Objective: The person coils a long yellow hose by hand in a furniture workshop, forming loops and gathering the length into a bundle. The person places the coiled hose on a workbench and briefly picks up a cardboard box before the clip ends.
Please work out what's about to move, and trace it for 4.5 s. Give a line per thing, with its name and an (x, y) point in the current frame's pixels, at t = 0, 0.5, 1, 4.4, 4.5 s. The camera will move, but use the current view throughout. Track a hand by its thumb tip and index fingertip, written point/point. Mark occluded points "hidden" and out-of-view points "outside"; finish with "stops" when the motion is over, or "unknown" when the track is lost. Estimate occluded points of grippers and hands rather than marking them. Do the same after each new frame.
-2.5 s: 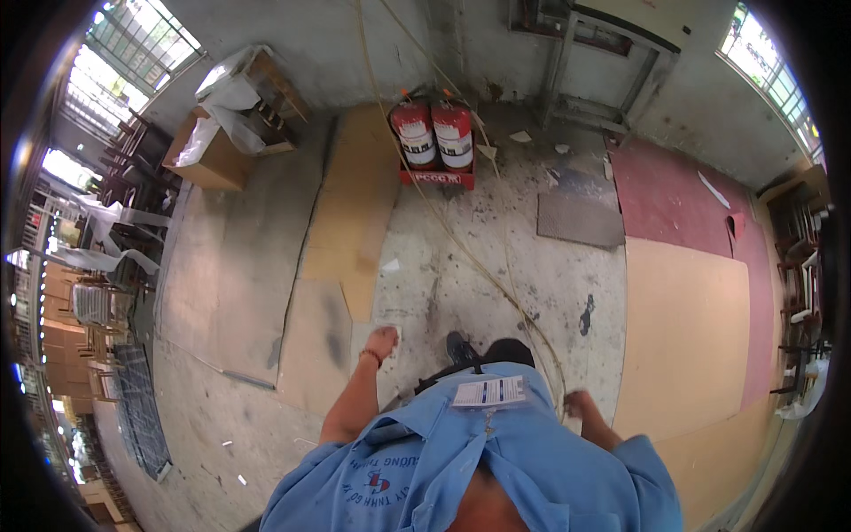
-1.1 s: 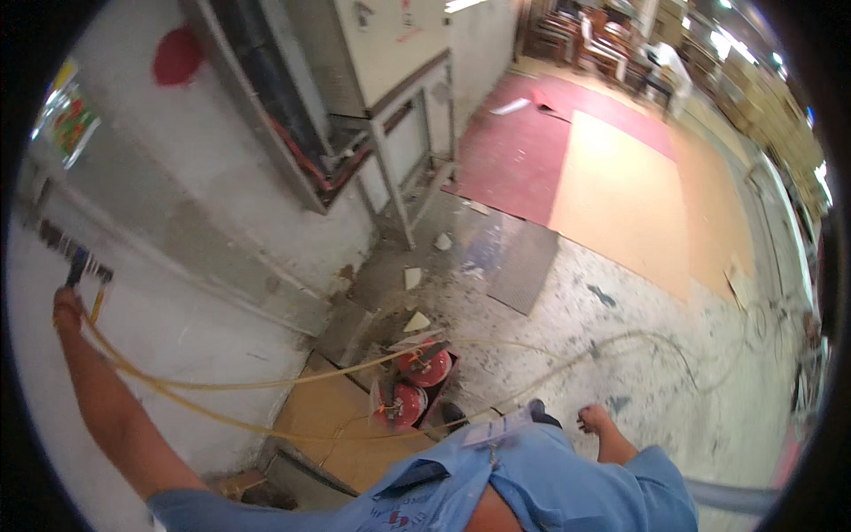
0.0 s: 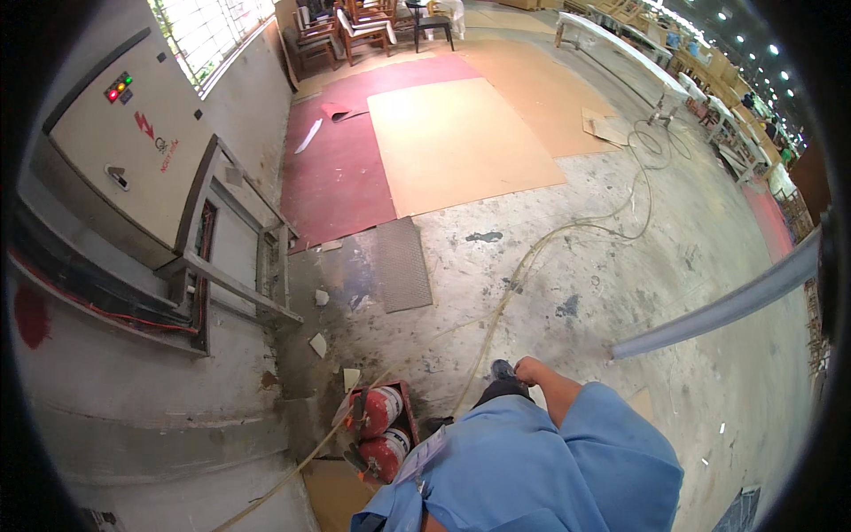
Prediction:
long yellow hose: hidden hidden (576, 228) (627, 202) (629, 199)
right hand: (519, 378)/(514, 377) (505, 378)/(504, 379) (492, 349)/(494, 345) (578, 459)/(574, 458) (583, 451)/(579, 450)

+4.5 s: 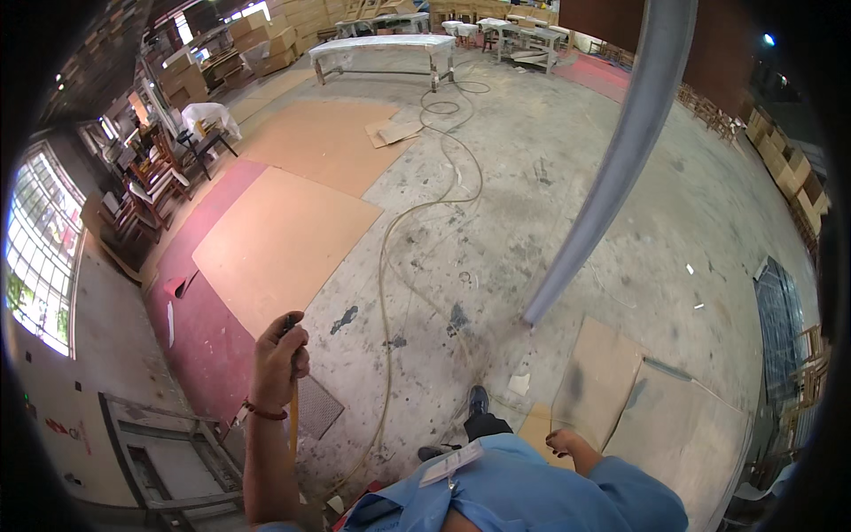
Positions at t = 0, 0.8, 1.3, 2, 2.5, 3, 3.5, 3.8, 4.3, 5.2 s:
long yellow hose: (395, 222) (394, 198) (410, 180) (463, 178) (463, 191) (446, 147) (417, 78) (412, 40) (377, 56) (482, 63)
left hand: (299, 328)/(301, 317) (371, 365)/(367, 373) (340, 309)/(335, 319) (369, 237)/(361, 246) (377, 233)/(364, 243) (378, 205)/(363, 204) (392, 160)/(394, 170) (409, 54)/(410, 62) outside (470, 4)/(472, 4)
right hand: (548, 442)/(546, 441) (509, 314)/(506, 316) (487, 272)/(487, 277) (431, 211)/(436, 209) (432, 221)/(434, 224) (414, 165)/(415, 170) (450, 59)/(458, 48) (410, 139)/(414, 140) (489, 156)/(491, 166) (550, 172)/(552, 174)

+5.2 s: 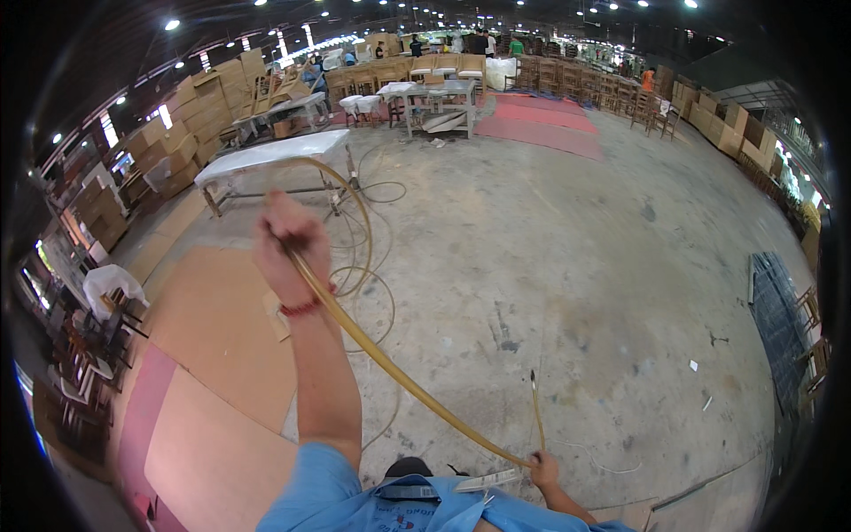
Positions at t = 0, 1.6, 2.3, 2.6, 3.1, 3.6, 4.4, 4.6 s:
long yellow hose: (366, 346) (456, 327) (470, 250) (487, 241) (549, 229) (584, 297) (491, 292) (491, 281)
left hand: (263, 214)/(269, 212) (401, 335)/(402, 339) (518, 303)/(514, 300) (524, 318)/(523, 315) (505, 216)/(518, 220) (403, 380)/(403, 383) (476, 226)/(478, 232) (480, 229)/(483, 234)
right hand: (531, 459)/(533, 456) (563, 272)/(563, 280) (524, 273)/(511, 283) (537, 267)/(529, 280) (594, 285)/(588, 301) unknown

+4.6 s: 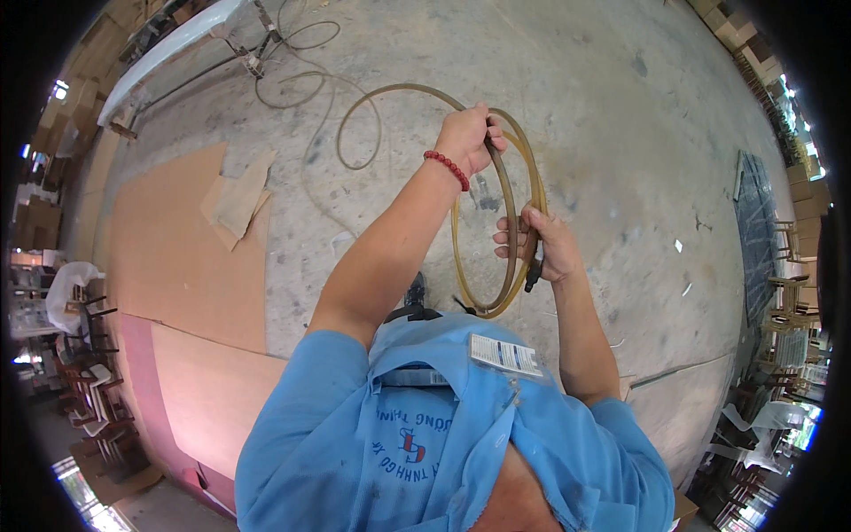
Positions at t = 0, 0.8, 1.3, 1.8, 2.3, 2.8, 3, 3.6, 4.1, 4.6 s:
long yellow hose: (507, 199) (512, 223) (501, 192) (496, 197) (531, 202) (512, 185) (525, 188) (526, 195) (539, 180) (607, 124)
left hand: (482, 106)/(488, 114) (522, 171)/(519, 185) (467, 87)/(470, 97) (484, 88)/(485, 105) (487, 59)/(492, 78) (519, 95)/(517, 110) (531, 114)/(527, 125) (470, 69)/(474, 88) (486, 74)/(487, 96) (438, 89)/(447, 92)
right hand: (533, 208)/(520, 214) (554, 199)/(534, 198) (522, 246)/(511, 239) (573, 235)/(564, 248) (573, 222)/(562, 232) (553, 248)/(547, 254) (554, 218)/(547, 230) (546, 228)/(534, 237) (562, 227)/(539, 232) (708, 269)/(695, 258)

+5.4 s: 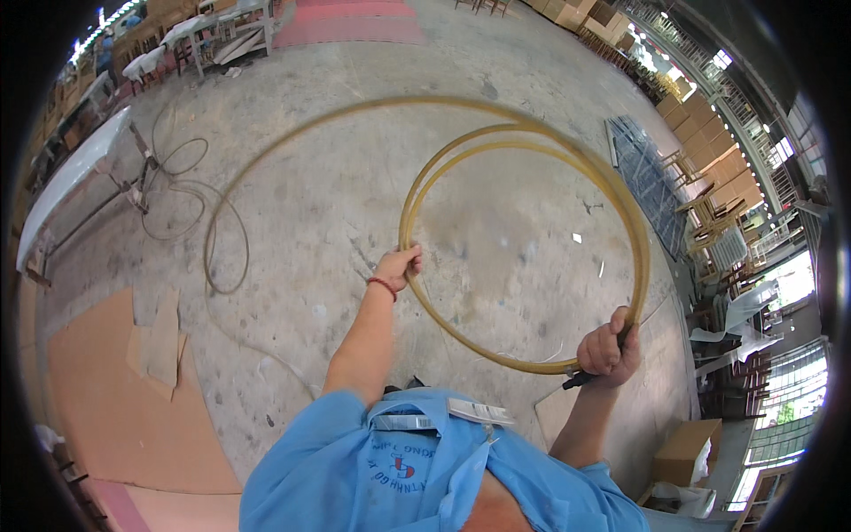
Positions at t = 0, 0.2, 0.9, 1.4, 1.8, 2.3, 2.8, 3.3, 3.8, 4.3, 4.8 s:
long yellow hose: (525, 136) (508, 161) (548, 209) (376, 264) (512, 349) (412, 284) (356, 313) (418, 248) (590, 325) (347, 366) (490, 338)
left hand: (419, 245)/(418, 245) (393, 248)/(406, 256) (279, 173)/(313, 163) (102, 237)/(104, 220) (230, 317)/(230, 316) (279, 267)/(287, 266) (285, 252)/(291, 255) (329, 205)/(335, 205) (345, 209)/(354, 221) (159, 348)/(162, 348) (184, 349)/(181, 348)
right hand: (640, 323)/(619, 326) (632, 310)/(617, 313) (699, 365)/(695, 362) (715, 386)/(717, 375) (589, 293)/(590, 291) (420, 284)/(420, 294) (373, 327)/(364, 331) (470, 306)/(468, 314) (679, 394)/(670, 392) (722, 357)/(718, 355) (595, 244)/(590, 242)

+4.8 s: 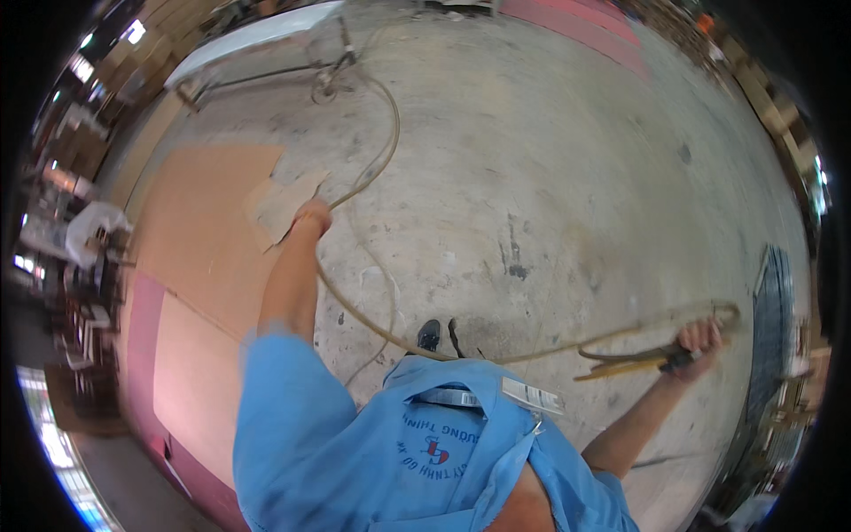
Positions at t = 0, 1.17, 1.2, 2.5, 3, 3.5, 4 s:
long yellow hose: (592, 352) (461, 272) (470, 274) (497, 275) (674, 373) (600, 332) (490, 284)
left hand: (318, 210)/(315, 208) (408, 213)/(413, 221) (402, 206)/(407, 214) (125, 368)/(126, 348) (201, 109)/(204, 101) (402, 304)/(395, 306) (399, 362)/(392, 353)
right hand: (714, 330)/(711, 325) (492, 323)/(482, 323) (501, 332)/(494, 330) (574, 348)/(564, 342) (693, 428)/(690, 423) (628, 343)/(624, 339) (504, 271)/(502, 273)

